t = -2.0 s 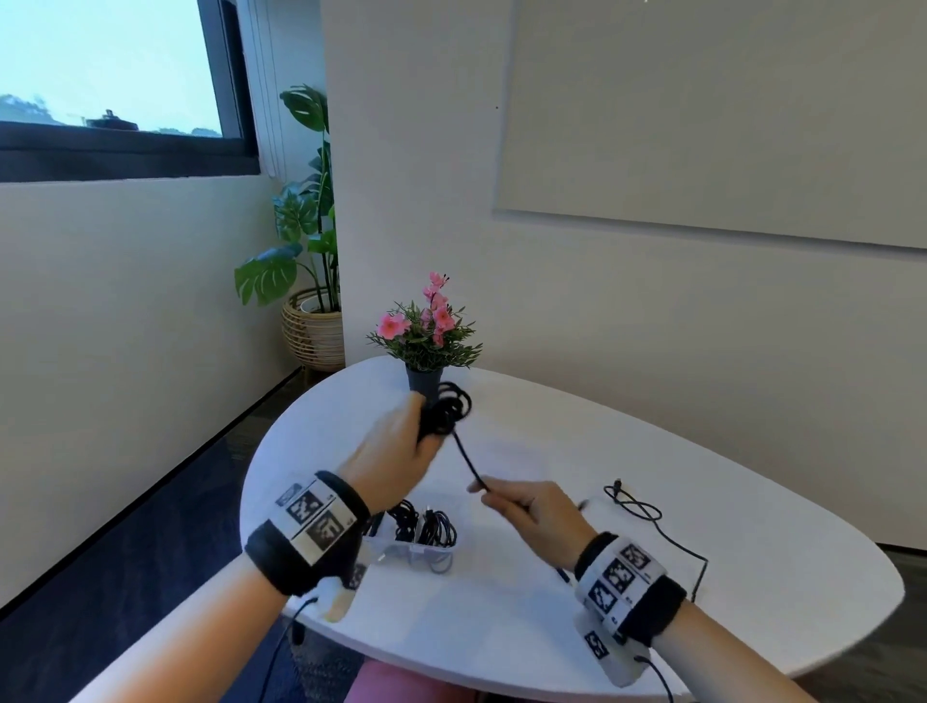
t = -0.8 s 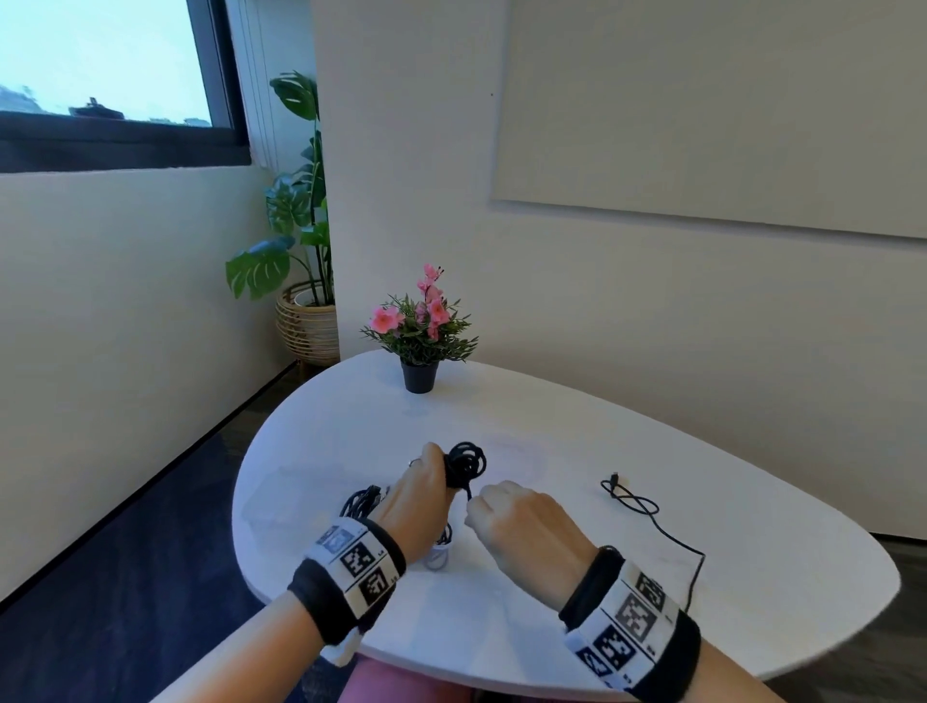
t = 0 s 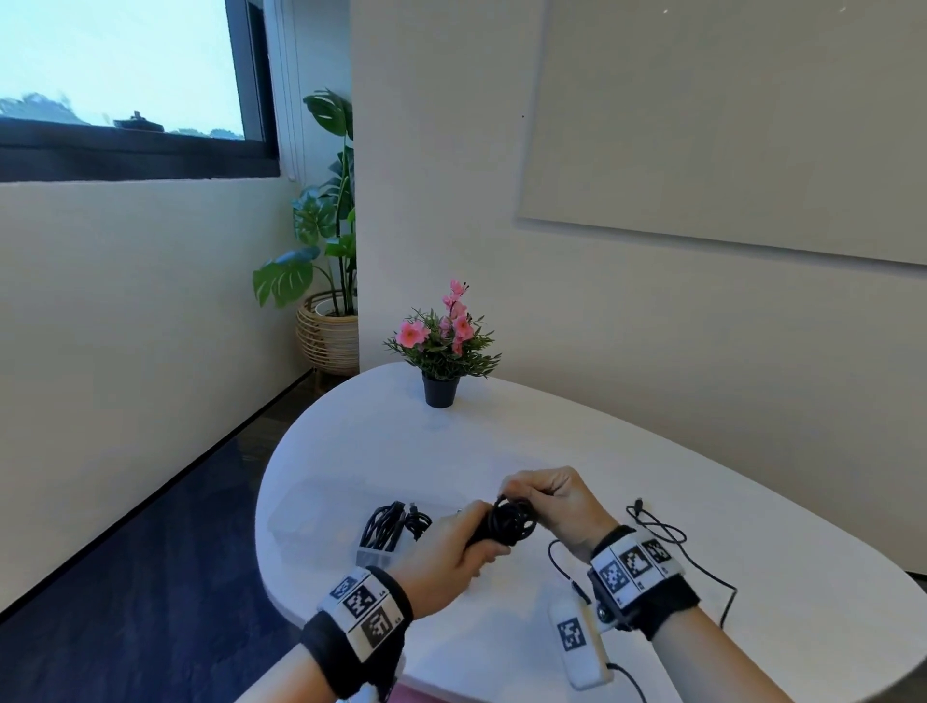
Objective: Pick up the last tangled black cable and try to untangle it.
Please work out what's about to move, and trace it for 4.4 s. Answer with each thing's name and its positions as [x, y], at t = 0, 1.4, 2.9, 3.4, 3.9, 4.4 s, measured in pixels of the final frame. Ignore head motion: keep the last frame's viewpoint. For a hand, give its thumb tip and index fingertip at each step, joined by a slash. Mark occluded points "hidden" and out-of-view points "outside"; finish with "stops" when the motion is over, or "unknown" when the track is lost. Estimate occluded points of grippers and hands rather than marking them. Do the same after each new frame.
black cable: [508, 520] [338, 516] [340, 538] stops
left hand: [500, 540]/[503, 534] [313, 573]/[304, 554] [314, 600]/[311, 579] [311, 569]/[306, 563] [298, 558]/[293, 547] [314, 544]/[320, 531]
right hand: [503, 487]/[501, 502] [344, 500]/[343, 493] [353, 520]/[341, 522] [405, 547]/[394, 530] [391, 527]/[394, 521] [382, 527]/[388, 515]

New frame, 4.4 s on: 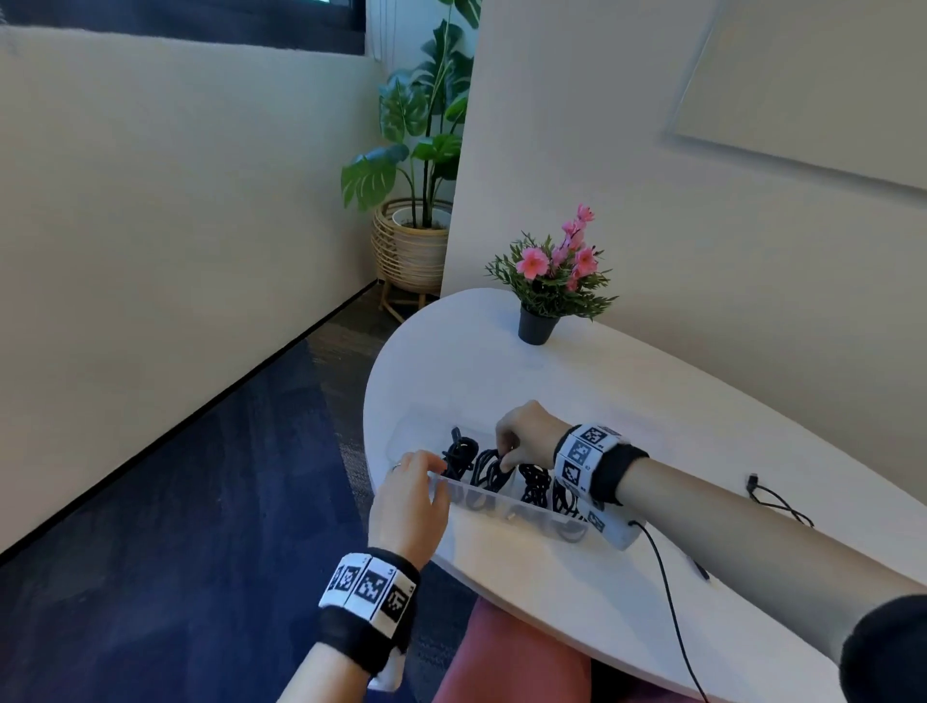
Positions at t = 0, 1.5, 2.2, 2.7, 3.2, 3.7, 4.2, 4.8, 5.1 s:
black cable: [782, 503] [782, 503] [782, 503] [782, 503] [695, 524] [671, 485] [705, 479] [659, 496] [657, 462]
left hand: [441, 475]/[446, 463] [446, 451]/[450, 447] [439, 444]/[444, 438] [491, 445]/[501, 443] [549, 486]/[556, 485] [660, 499]/[644, 458] [571, 427]/[585, 441] [690, 468]/[677, 455] [647, 445]/[654, 474]
right hand: [502, 467]/[507, 456] [514, 469]/[507, 459] [519, 468]/[512, 460] [643, 442]/[636, 431] [686, 553]/[682, 543] [690, 502]/[676, 495] [860, 476]/[850, 481] [679, 479]/[666, 494] [709, 459]/[696, 483]

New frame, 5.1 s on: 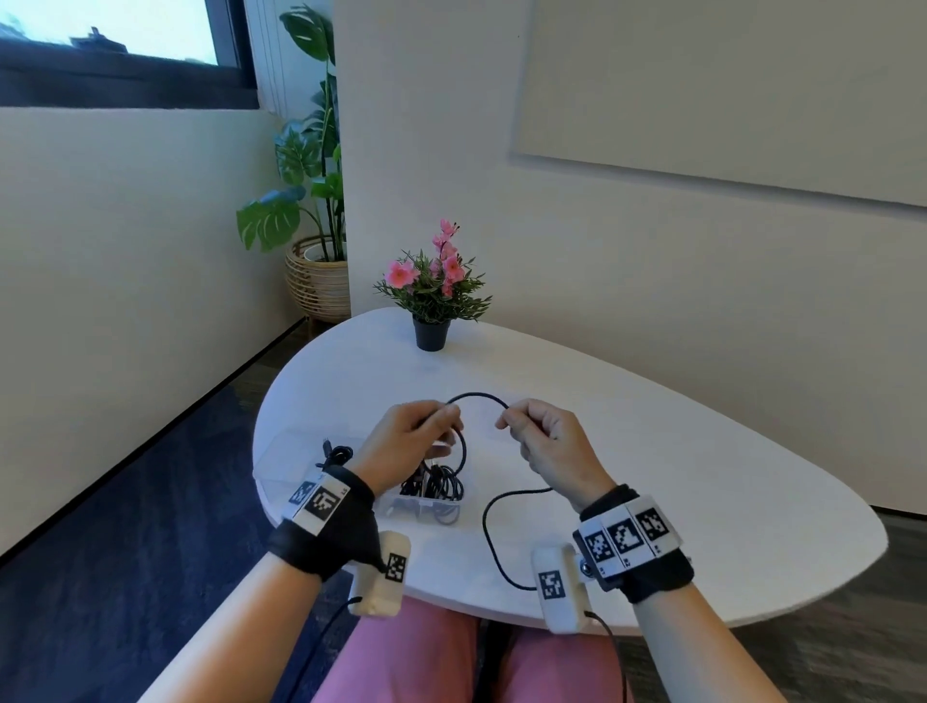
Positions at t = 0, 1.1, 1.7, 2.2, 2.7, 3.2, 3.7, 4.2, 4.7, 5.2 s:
black cable: [477, 420] [440, 437] [415, 392] [396, 437] [446, 404] [404, 379] [442, 453] [466, 429] [427, 400] [397, 405]
left hand: [454, 403]/[463, 427] [470, 378]/[475, 441] [398, 350]/[433, 356] [373, 342]/[390, 368] [487, 420]/[481, 423] [376, 340]/[414, 337] [447, 390]/[443, 421] [492, 424]/[489, 453] [407, 358]/[449, 375] [415, 362]/[417, 382]
right hand: [509, 408]/[498, 429] [458, 424]/[477, 414] [485, 397]/[480, 409] [429, 458]/[421, 474] [483, 394]/[500, 390] [442, 441]/[418, 443] [446, 462]/[440, 459] [491, 421]/[498, 420] [453, 444]/[442, 460] [456, 449]/[449, 452]

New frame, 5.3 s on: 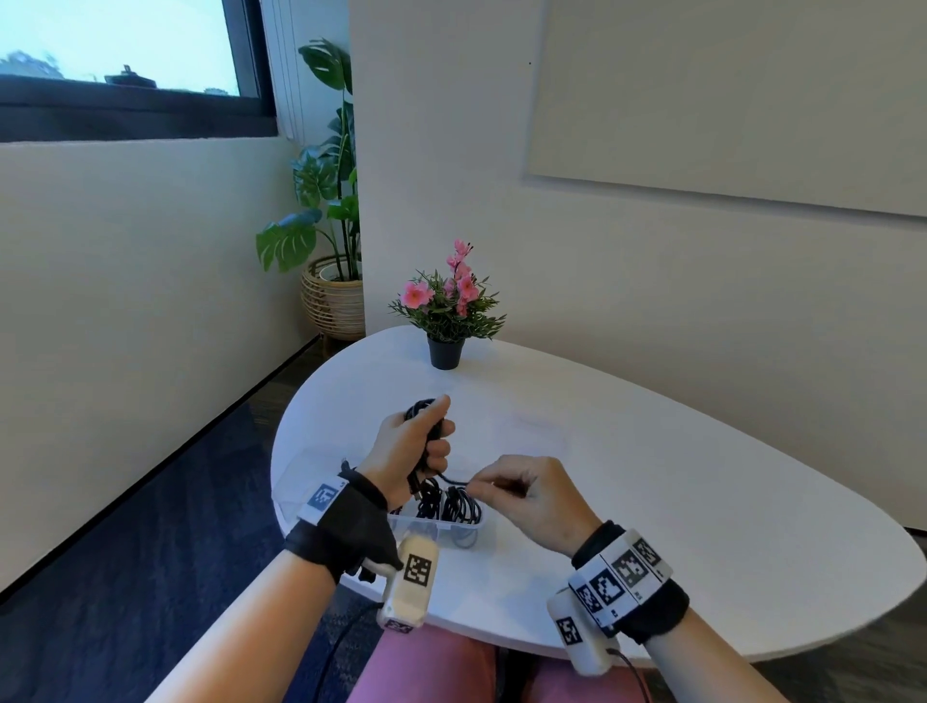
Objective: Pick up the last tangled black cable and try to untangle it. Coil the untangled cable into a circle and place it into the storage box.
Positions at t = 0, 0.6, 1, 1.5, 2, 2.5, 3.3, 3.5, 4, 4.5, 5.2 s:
black cable: [427, 438] [493, 503] [491, 502] [508, 476] [514, 469] [523, 464] [476, 453] [474, 456] [452, 440] [451, 446] [454, 499]
left hand: [449, 396]/[443, 415] [520, 445]/[510, 528] [518, 538]/[518, 518] [508, 471]/[504, 486] [504, 444]/[500, 474] [515, 447]/[496, 455] [463, 458]/[457, 448] [455, 449]/[443, 461] [442, 428]/[454, 441] [432, 427]/[433, 435] [454, 479]/[462, 473]
right hand: [471, 485]/[469, 487] [482, 465]/[483, 457] [490, 499]/[480, 472] [526, 456]/[512, 444] [519, 463]/[514, 441] [529, 444]/[518, 431] [470, 492]/[462, 461] [465, 486]/[461, 463] [471, 457]/[457, 443] [473, 479]/[460, 464] [479, 433]/[475, 432]

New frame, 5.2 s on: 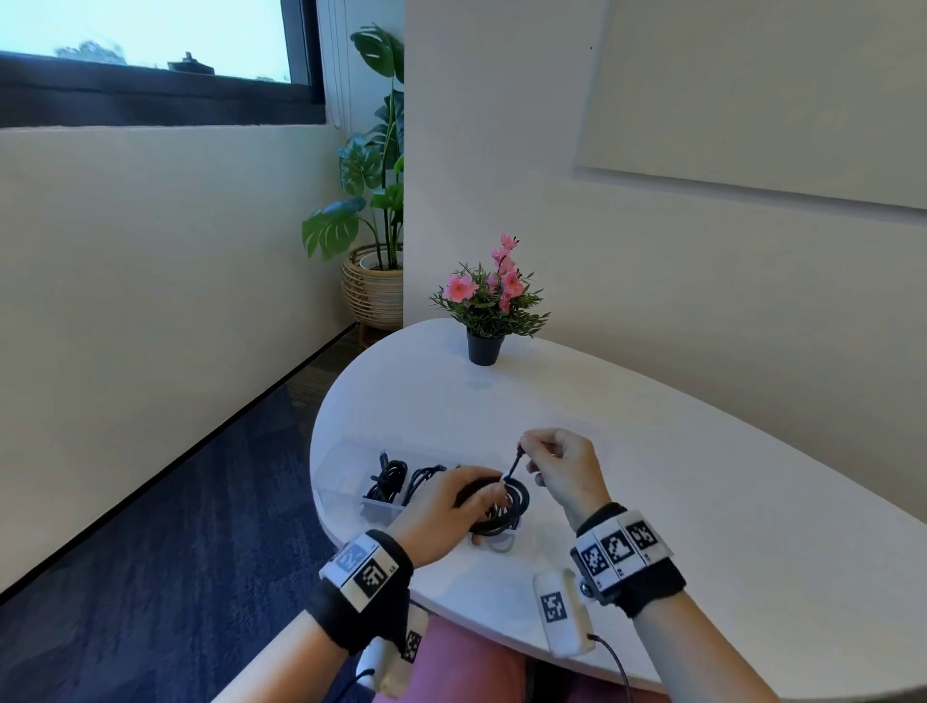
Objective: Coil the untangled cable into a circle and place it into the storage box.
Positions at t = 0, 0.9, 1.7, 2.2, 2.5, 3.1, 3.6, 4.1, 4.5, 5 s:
black cable: [495, 503] [361, 445] [344, 471] [336, 489] [334, 489] hidden hidden [362, 476] [361, 479] [371, 477]
left hand: [498, 483]/[506, 477] [348, 439]/[361, 411] [325, 466]/[326, 464] [329, 479]/[315, 484] [344, 494]/[316, 497] [354, 487]/[328, 481] [362, 483]/[353, 478] [353, 482]/[356, 488] [359, 497]/[372, 494] [361, 495]/[376, 483]
right hand: [523, 437]/[519, 435] [373, 430]/[361, 421] [367, 444]/[349, 453] [344, 474]/[348, 466] [338, 473]/[338, 471] [339, 477]/[336, 470] [365, 471]/[356, 461] [371, 474]/[373, 465] [366, 489]/[375, 470] [379, 489]/[377, 489]

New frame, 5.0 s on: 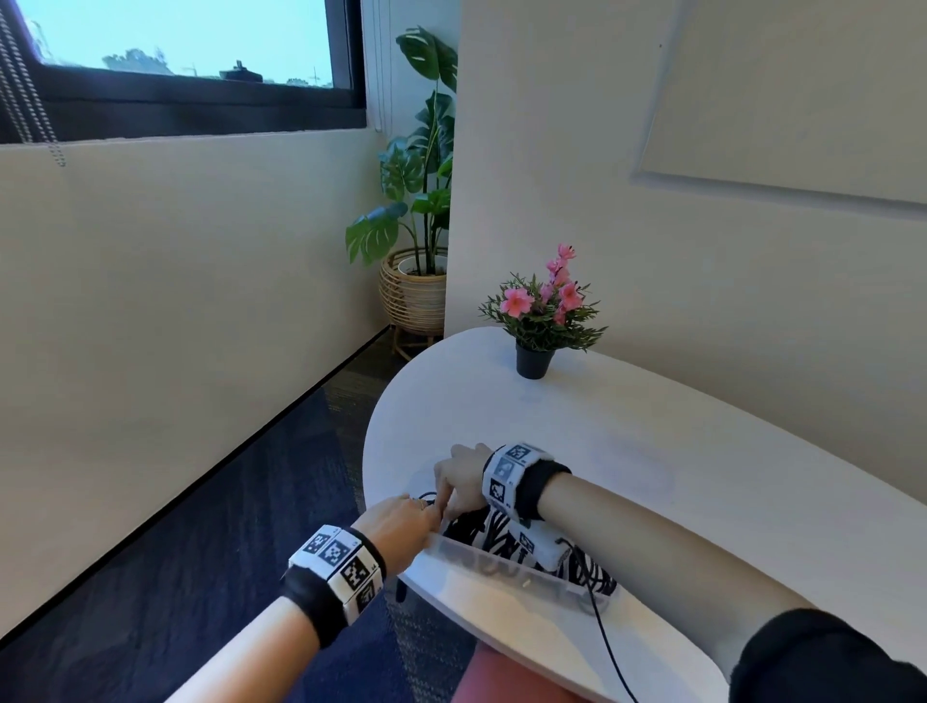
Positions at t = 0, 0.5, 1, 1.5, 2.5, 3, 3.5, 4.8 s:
black cable: [430, 503] [446, 525] [463, 528] [480, 531] stops
clear plastic storage box: [503, 552] [503, 552] [503, 552] [503, 552] [503, 552] [492, 536] [500, 539] [503, 538]
left hand: [422, 524]/[435, 510] [454, 500]/[457, 465] [492, 518]/[482, 521] [506, 521]/[490, 511] [473, 502]/[476, 484] [469, 522]/[473, 527] [499, 524]/[475, 531] [516, 522]/[520, 534]
right hand: [439, 517]/[436, 516] [597, 485]/[620, 510] [528, 534]/[528, 525] [523, 533]/[534, 525] [572, 530]/[551, 512] [551, 557]/[541, 546] [555, 562]/[538, 553] [545, 555]/[546, 557]

